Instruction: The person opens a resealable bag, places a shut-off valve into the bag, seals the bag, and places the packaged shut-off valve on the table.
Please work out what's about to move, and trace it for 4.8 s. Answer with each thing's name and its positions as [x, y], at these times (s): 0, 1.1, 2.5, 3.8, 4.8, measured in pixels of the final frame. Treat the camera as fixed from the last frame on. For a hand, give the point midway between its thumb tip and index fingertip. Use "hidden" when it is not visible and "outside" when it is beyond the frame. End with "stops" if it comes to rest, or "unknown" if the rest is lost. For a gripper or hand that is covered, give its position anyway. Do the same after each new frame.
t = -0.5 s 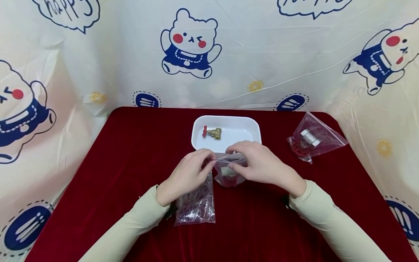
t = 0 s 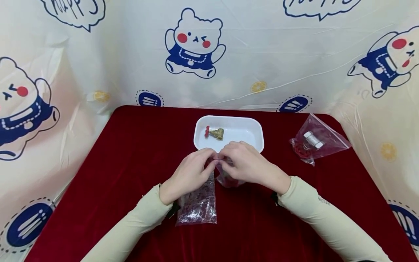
right hand: [214, 162] [219, 162] [230, 161] [233, 161] [244, 162]

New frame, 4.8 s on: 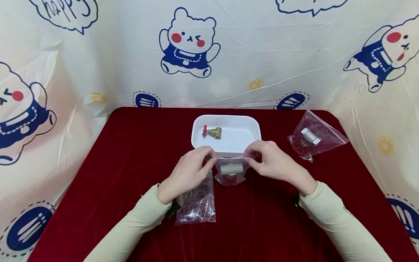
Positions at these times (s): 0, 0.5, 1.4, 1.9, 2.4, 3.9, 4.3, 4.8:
left hand: [210, 160] [217, 162] [219, 159] [218, 160] [218, 160] [208, 161] stops
right hand: [241, 160] [246, 160] [239, 161] [235, 161] [229, 162] [226, 164] [227, 166] [229, 166]

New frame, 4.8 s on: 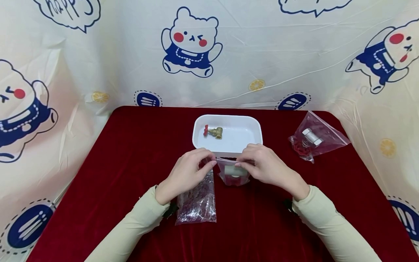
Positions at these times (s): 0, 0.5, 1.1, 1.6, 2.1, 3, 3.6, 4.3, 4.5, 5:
clear zip bag with grey plastic valve: [234, 172] [238, 171] [248, 167] [259, 163] [273, 159] [290, 149] [292, 147] stops
left hand: [210, 163] [208, 162] [207, 163] [207, 162] [207, 163] [207, 164] [207, 164] [202, 162] [199, 161] [193, 161]
right hand: [230, 167] [235, 166] [247, 162] [259, 158] [273, 153] [292, 142] [295, 140] [295, 134] [286, 136] [264, 142]

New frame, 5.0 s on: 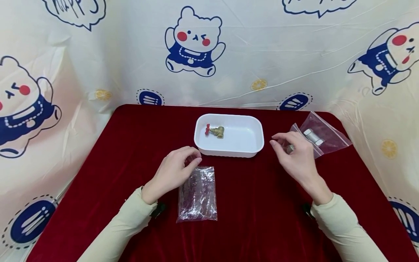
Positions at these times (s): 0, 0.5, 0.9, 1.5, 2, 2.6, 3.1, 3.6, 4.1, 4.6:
empty clear zip bag: [197, 194] [197, 194] [197, 194] [204, 195] [214, 200] [216, 202] [219, 196] [222, 182] [229, 178] [226, 178]
left hand: [195, 160] [181, 170] [171, 185] [181, 185] [194, 190] [198, 191] [201, 181] [208, 169] [220, 158] [223, 158]
right hand: [266, 141] [236, 155] [222, 165] [222, 172] [222, 175] [227, 181] [227, 172] [232, 163] [232, 159] [228, 165]

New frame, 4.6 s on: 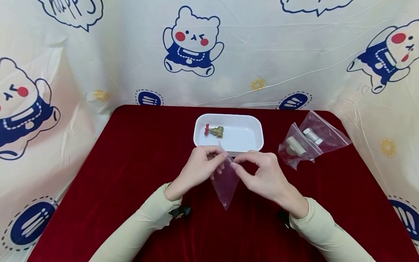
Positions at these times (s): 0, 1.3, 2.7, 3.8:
left hand: [222, 159] [220, 164] [217, 168] [217, 168]

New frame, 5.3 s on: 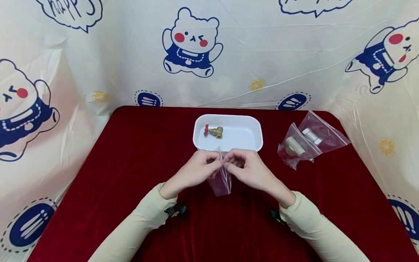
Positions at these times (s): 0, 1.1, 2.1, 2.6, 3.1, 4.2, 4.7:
empty clear zip bag: [220, 175] [222, 180] [228, 179] [221, 177] [222, 171] [218, 168] [225, 166]
left hand: [212, 168] [212, 167] [224, 176] [220, 170] [216, 167] [219, 160] [220, 170]
right hand: [219, 166] [221, 167] [222, 159] [226, 172] [226, 172] [227, 168] [231, 164]

